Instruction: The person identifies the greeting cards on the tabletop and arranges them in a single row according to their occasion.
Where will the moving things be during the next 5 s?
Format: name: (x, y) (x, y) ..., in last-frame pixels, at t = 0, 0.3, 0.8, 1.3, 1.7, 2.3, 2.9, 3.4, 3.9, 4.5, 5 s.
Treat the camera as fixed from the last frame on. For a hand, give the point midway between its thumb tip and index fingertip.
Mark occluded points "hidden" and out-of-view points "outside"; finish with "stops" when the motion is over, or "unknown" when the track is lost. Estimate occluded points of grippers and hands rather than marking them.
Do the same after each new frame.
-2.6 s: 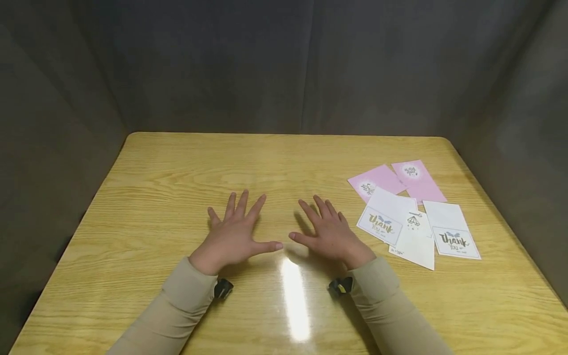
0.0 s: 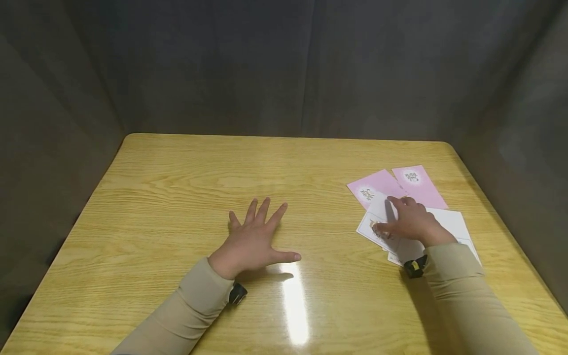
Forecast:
white thank-you card with gold lettering: (386, 220) (385, 220) (385, 221) (378, 225) (371, 221) (339, 214) (315, 218) (300, 221) (284, 223) (268, 229) (250, 230)
right hand: (379, 210) (381, 209) (379, 206) (387, 198) (380, 193) (348, 187) (324, 189) (307, 190) (290, 193) (270, 197) (252, 198)

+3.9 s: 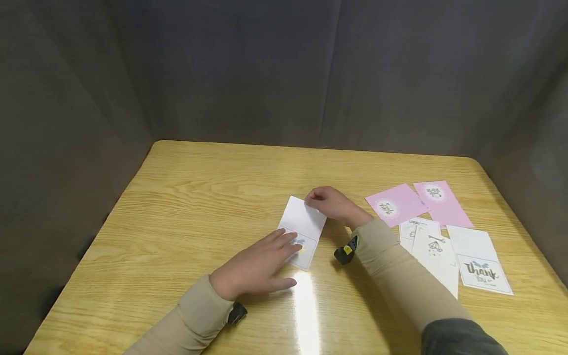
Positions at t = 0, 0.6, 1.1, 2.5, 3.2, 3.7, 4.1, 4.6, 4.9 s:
white thank-you card with gold lettering: (299, 232) (283, 236) (265, 236) (246, 237) stops
left hand: (298, 259) (292, 269) (286, 269) (265, 266) (255, 267) stops
right hand: (306, 201) (286, 205) (268, 205) (254, 207) (254, 207) (260, 208) (279, 209) (319, 209) (338, 207)

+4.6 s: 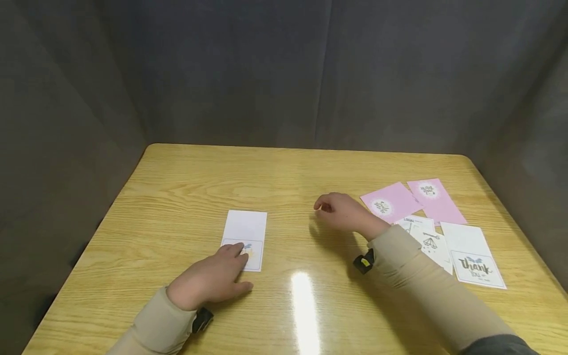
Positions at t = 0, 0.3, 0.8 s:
right hand: (315, 209) (333, 206) (355, 207)

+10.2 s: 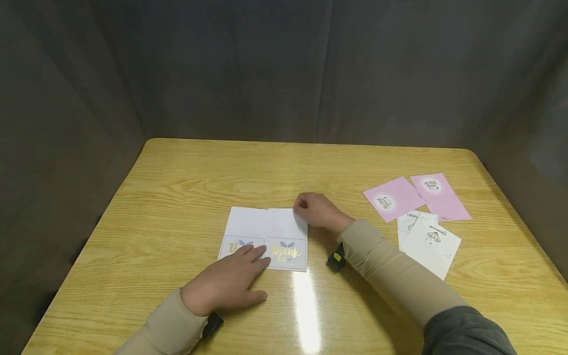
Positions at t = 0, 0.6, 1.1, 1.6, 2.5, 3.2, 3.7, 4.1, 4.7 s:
white thank-you card with gold lettering: (244, 237) (242, 237) (244, 236) (238, 236) (229, 234) (221, 234) (208, 233) (196, 234) (188, 234)
white thank-you card with gold lettering: (287, 239) (286, 238) (286, 239) (281, 239) (271, 237) (265, 235) (251, 235) (238, 234) (229, 235)
left hand: (269, 272) (268, 272) (269, 272) (265, 271) (257, 268) (251, 266) (238, 264) (227, 265) (219, 265)
right hand: (296, 207) (297, 209) (296, 209) (299, 207) (284, 229) (277, 230) (264, 230) (252, 231) (245, 233)

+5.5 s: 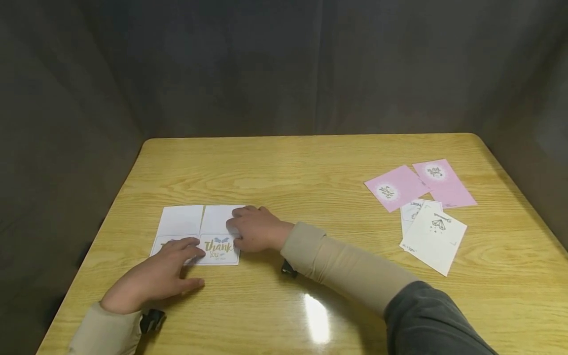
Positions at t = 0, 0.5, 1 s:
left hand: (212, 265) (211, 250) (210, 251)
right hand: (237, 232) (245, 223) (248, 230)

